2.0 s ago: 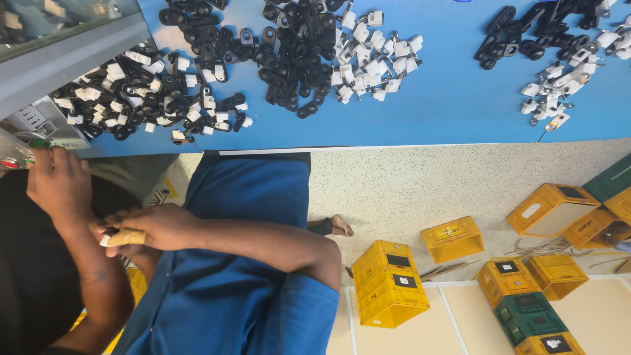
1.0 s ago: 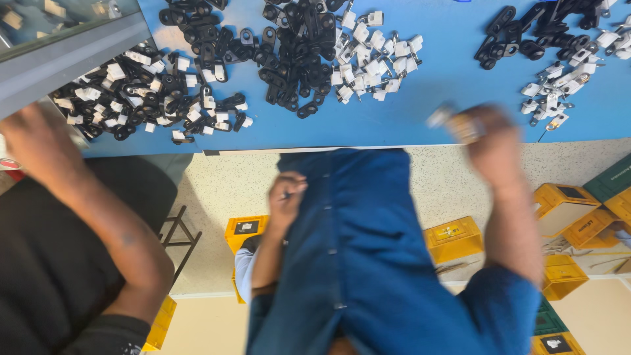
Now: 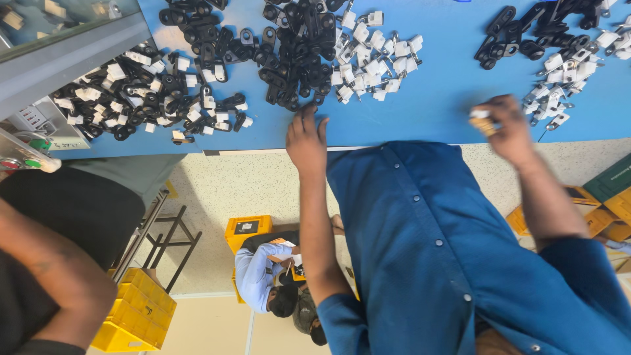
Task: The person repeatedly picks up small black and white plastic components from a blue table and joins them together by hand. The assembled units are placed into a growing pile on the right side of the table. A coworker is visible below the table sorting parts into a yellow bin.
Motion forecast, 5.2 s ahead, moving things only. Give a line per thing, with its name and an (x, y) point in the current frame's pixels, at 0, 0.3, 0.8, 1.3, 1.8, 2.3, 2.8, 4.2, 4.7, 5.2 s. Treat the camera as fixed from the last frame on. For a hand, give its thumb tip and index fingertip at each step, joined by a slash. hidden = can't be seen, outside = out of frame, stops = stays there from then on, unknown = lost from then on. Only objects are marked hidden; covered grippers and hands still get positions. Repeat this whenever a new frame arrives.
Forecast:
black plastic link: (309, 107) (318, 142) (275, 184) (242, 193) (333, 179) (427, 149) (467, 162) hidden hidden hidden
white block with metal pin: (480, 113) (422, 124) (398, 141) (369, 162) (332, 189) (426, 158) (460, 165) hidden hidden hidden
left hand: (325, 118)/(311, 108) (319, 146)/(313, 133) (272, 185)/(271, 174) (242, 191)/(239, 182) (323, 179)/(327, 172) (410, 164)/(421, 144) (462, 177)/(464, 151) (333, 147)/(331, 138) (314, 86)/(313, 74) (312, 115)/(310, 112)
right hand: (479, 124)/(475, 110) (424, 133)/(422, 119) (327, 277)/(314, 273) (258, 235)/(244, 218) (345, 196)/(337, 184) (430, 156)/(436, 151) (469, 175)/(468, 164) (444, 126)/(436, 125) (470, 130)/(467, 120) (543, 83)/(548, 76)

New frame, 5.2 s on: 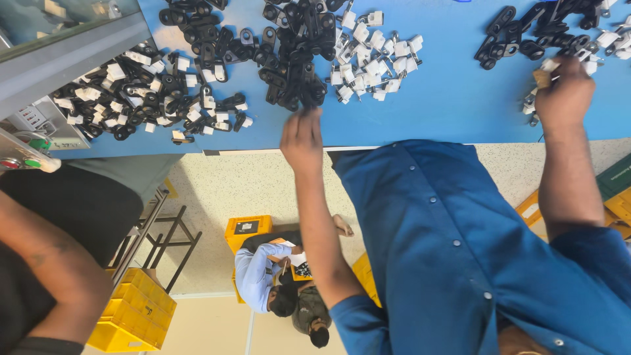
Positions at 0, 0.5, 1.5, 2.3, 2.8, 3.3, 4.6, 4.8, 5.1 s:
black plastic link: (309, 105) (364, 130) (375, 136) (423, 128) (444, 142) (416, 150) (469, 150) (559, 32) hidden
white block with metal pin: hidden (472, 114) (408, 150) (428, 135) (445, 148) (410, 151) (462, 157) (560, 43) hidden
left hand: (316, 114)/(314, 111) (369, 130)/(361, 123) (370, 131)/(368, 124) (418, 134)/(420, 121) (441, 161)/(448, 133) (416, 159)/(415, 139) (467, 167)/(451, 151) (399, 148)/(394, 138) (316, 100)/(316, 82)
right hand: (546, 82)/(551, 75) (461, 124)/(474, 108) (408, 154)/(412, 147) (433, 137)/(434, 128) (452, 155)/(459, 144) (424, 169)/(415, 163) (489, 157)/(473, 143) (526, 118)/(495, 96) (419, 155)/(410, 148)

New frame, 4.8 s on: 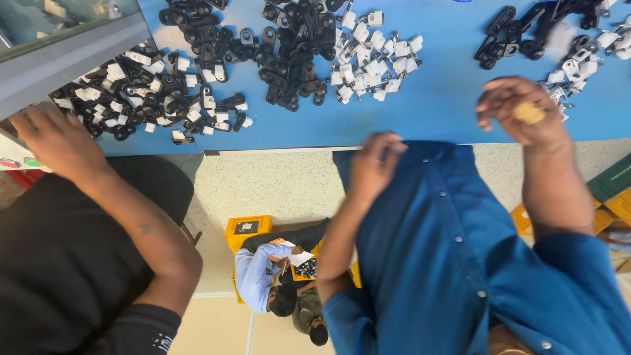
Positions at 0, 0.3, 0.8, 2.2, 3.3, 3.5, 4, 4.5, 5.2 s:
black plastic link: hidden (303, 82) (418, 179) (421, 152) (464, 152) (461, 161) (439, 166) (463, 158) (466, 137)
white block with metal pin: hidden hidden hidden (421, 164) (471, 160) (463, 165) (436, 170) (456, 158) (454, 148)
left hand: (398, 146)/(393, 136) (315, 99)/(315, 80) (417, 179)/(416, 166) (418, 153)/(419, 150) (463, 168)/(467, 145) (443, 171)/(464, 150) (435, 177)/(442, 159) (462, 163)/(453, 146) (417, 178)/(406, 163)
right hand: (525, 116)/(494, 94) (418, 153)/(409, 147) (533, 97)/(545, 91) (426, 172)/(427, 161) (477, 169)/(477, 153) (470, 170)/(471, 159) (446, 186)/(439, 175) (466, 167)/(469, 160) (496, 148)/(471, 138)

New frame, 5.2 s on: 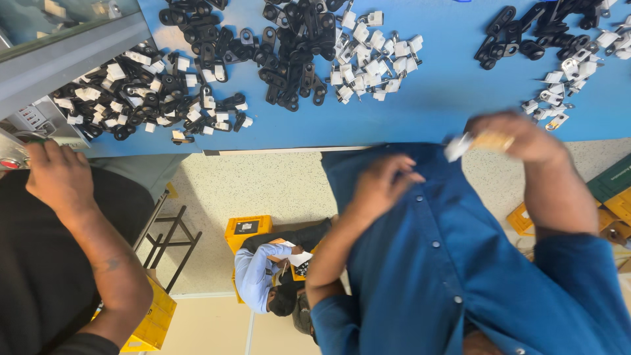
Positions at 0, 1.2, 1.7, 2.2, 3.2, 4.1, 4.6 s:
black plastic link: hidden (438, 168) (422, 171) hidden hidden (445, 160) (452, 143)
white block with metal pin: hidden (497, 104) (500, 107) (485, 116) (483, 123) (450, 170) (453, 150)
left hand: (418, 180)/(407, 165) (434, 169)/(437, 159) (417, 170)/(415, 159) (461, 293)/(472, 287) (486, 303)/(500, 301) (441, 161)/(441, 151) (447, 148)/(448, 136)
right hand: (498, 151)/(473, 140) (527, 107)/(536, 100) (492, 121)/(504, 110) (478, 123)/(492, 119) (476, 125)/(483, 117) (459, 175)/(455, 163) (456, 154)/(459, 142)

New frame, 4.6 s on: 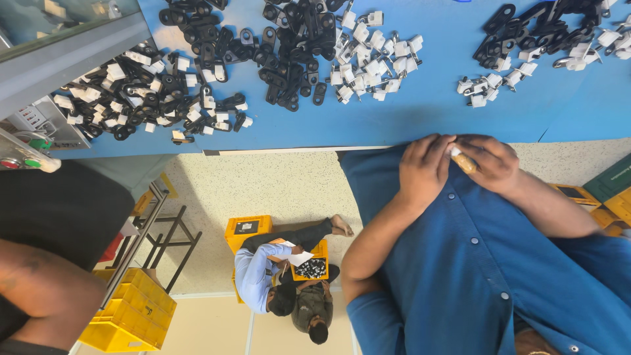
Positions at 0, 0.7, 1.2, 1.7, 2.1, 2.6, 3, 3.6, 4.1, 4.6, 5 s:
black plastic link: (453, 144) (434, 165) (466, 162) (473, 160) (462, 144) hidden hidden hidden hidden hidden hidden
white block with metal pin: (454, 151) (442, 167) (462, 164) (462, 165) (447, 151) hidden hidden hidden hidden hidden hidden
black plastic link: (319, 94) (319, 94) (319, 94) (319, 94) (319, 94) (316, 96) (415, 171) (398, 173) (420, 153) (440, 151) (464, 130)
white block with metal pin: hidden hidden hidden hidden hidden hidden (446, 99) (444, 128) (431, 174) (440, 163) (466, 138)
left hand: (448, 148)/(449, 137) (439, 182)/(447, 158) (457, 172)/(465, 149) (471, 170)/(458, 153) (420, 184)/(409, 157) (327, 94)/(315, 91) (410, 171)/(413, 158) (392, 172)/(390, 162) (412, 157)/(409, 146) (437, 154)/(439, 146) (455, 149)/(459, 124)
right hand: (457, 154)/(460, 143) (446, 174)/(450, 163) (477, 178)/(466, 167) (477, 169)/(486, 164) (472, 149)/(459, 138) (446, 140)/(440, 125) (443, 114)/(449, 105) (439, 135)/(448, 118) (442, 181)/(436, 167) (447, 166)/(445, 156) (468, 138)/(476, 129)

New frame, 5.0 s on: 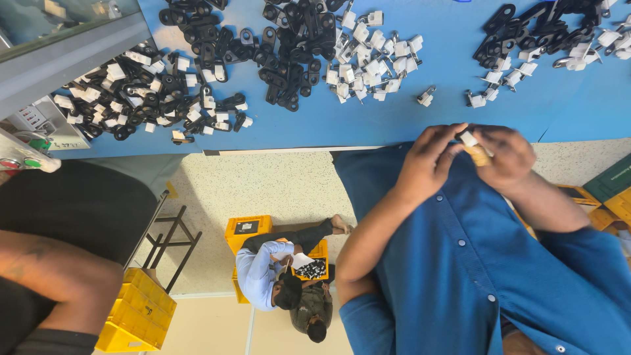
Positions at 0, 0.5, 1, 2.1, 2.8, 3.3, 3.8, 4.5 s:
black plastic link: (465, 131) (453, 173) (467, 160) hidden hidden hidden hidden hidden
white block with metal pin: (467, 139) (456, 175) (459, 162) hidden hidden hidden hidden hidden
black plastic link: (314, 72) (314, 72) (314, 72) (312, 67) (384, 182) (429, 149) (443, 147) (461, 145)
white block with metal pin: (426, 99) (426, 99) (426, 99) (426, 99) (436, 121) (430, 161) (425, 148) (463, 150)
left hand: (456, 150)/(460, 125) (454, 182)/(469, 163) (465, 171)/(457, 150) (312, 80)/(313, 62) (384, 185)/(382, 173) (425, 153)/(421, 142) (415, 147)/(419, 132) (458, 158)/(470, 133)
right hand: (469, 138)/(477, 130) (469, 192)/(462, 177) (466, 184)/(473, 168) (420, 126)/(427, 116) (443, 129)/(436, 113) (449, 173)/(436, 158) (422, 156)/(427, 145) (475, 154)/(473, 144)

